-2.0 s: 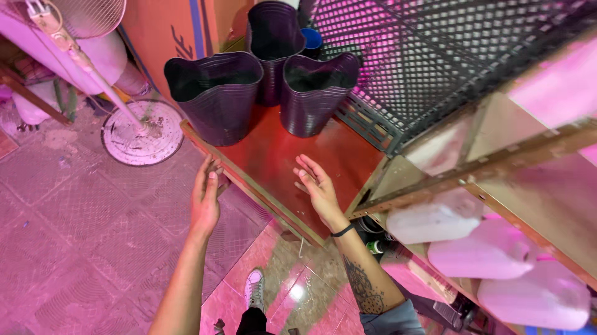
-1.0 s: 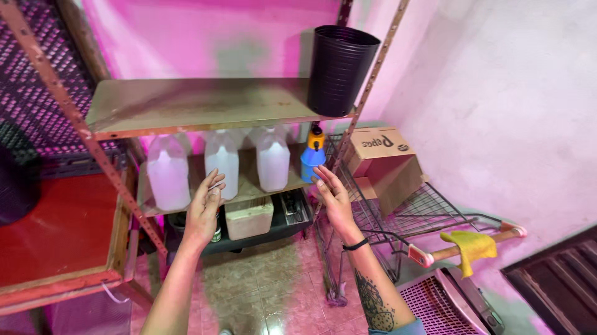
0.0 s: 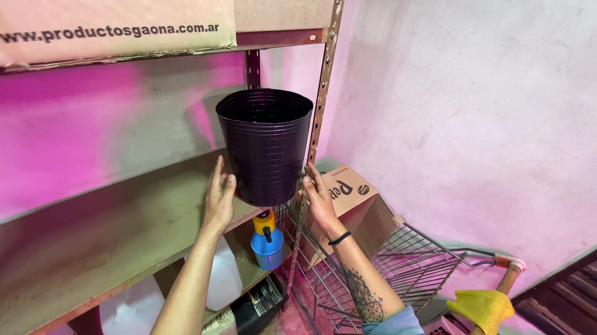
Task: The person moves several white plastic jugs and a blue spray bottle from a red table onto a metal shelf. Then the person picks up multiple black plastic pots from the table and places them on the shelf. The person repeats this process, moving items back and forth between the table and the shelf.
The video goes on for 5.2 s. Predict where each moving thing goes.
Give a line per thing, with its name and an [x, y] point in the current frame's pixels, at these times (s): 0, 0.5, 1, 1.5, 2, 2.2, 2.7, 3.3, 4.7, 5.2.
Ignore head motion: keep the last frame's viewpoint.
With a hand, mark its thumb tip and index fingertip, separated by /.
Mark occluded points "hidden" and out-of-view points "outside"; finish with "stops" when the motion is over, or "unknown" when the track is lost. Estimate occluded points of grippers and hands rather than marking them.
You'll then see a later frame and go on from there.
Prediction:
round black plastic pot: [265, 147] [260, 144] [256, 214] outside outside outside outside outside outside outside
left hand: [232, 176]/[220, 156] [236, 169]/[222, 154] [205, 256]/[192, 227] outside outside outside outside outside outside outside
right hand: [306, 177]/[309, 162] [296, 171]/[302, 155] [298, 238]/[300, 214] outside/[233, 329] outside outside outside outside outside outside/[111, 328]

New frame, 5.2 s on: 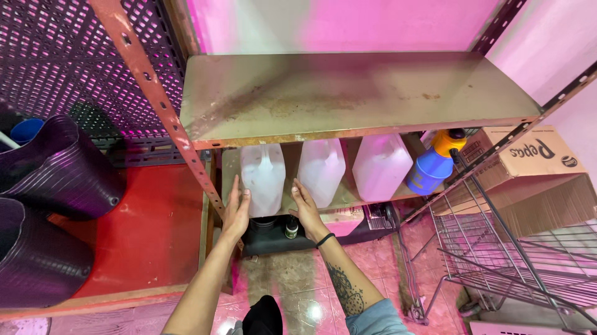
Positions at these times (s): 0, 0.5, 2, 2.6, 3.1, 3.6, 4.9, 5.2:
white plastic jug with label: [262, 178] [264, 179] [162, 220] [130, 164] stops
left hand: [246, 188]/[237, 174] [247, 179]/[239, 172] [150, 257]/[136, 241] [111, 196]/[105, 182] [105, 197]/[99, 183] [131, 255]/[122, 233] [313, 222]/[305, 204] [305, 186]/[296, 173]
right hand: [294, 185]/[295, 177] [286, 177]/[288, 170] [195, 225]/[197, 210] [146, 178]/[161, 166] [153, 181]/[165, 167] [211, 227]/[211, 211] [373, 218]/[368, 206] [355, 187]/[353, 177]

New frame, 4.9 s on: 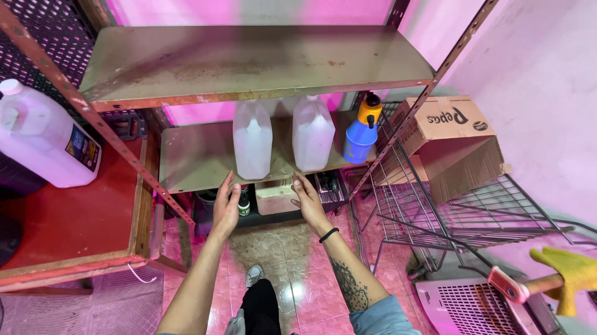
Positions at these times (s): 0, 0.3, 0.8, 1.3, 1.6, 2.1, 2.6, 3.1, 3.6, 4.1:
white plastic jug: [252, 139] [252, 139] [254, 143] [262, 161] [261, 191] [200, 214] [131, 193] [122, 154] [119, 144] [120, 150]
left hand: [237, 185]/[232, 171] [234, 155]/[229, 144] [238, 142]/[231, 138] [244, 174]/[238, 161] [239, 213]/[232, 194] [173, 245]/[166, 225] [94, 218]/[94, 203] [82, 175]/[85, 167] [77, 168]/[77, 156] [93, 220]/[87, 201]
right hand: [296, 180]/[295, 171] [282, 154]/[284, 146] [270, 141]/[273, 134] [282, 171]/[286, 161] [284, 208]/[287, 192] [225, 232]/[231, 211] [144, 205]/[156, 191] [127, 168]/[143, 157] [120, 163]/[139, 150] [172, 200]/[173, 187]

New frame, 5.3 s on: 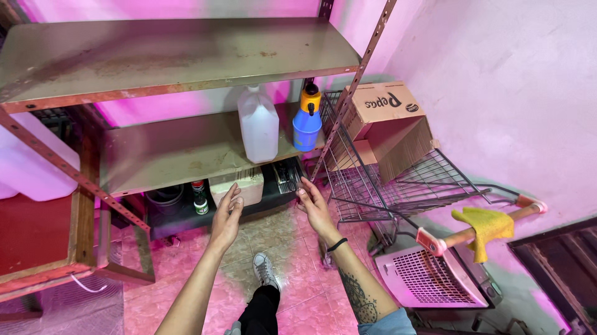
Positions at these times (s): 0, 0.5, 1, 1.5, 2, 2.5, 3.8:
angular white plastic jug: [258, 125] [258, 125] [259, 126] [267, 137] [250, 188] [161, 227] outside
left hand: [239, 199]/[235, 183] [248, 143]/[239, 134] [245, 130]/[237, 125] [251, 150]/[244, 142] [228, 208]/[221, 192] [138, 255]/[135, 235] outside
right hand: [301, 190]/[302, 176] [282, 142]/[284, 133] [275, 122]/[276, 119] [287, 143]/[288, 136] [275, 203]/[278, 188] [194, 237]/[202, 216] [4, 226]/[23, 206]

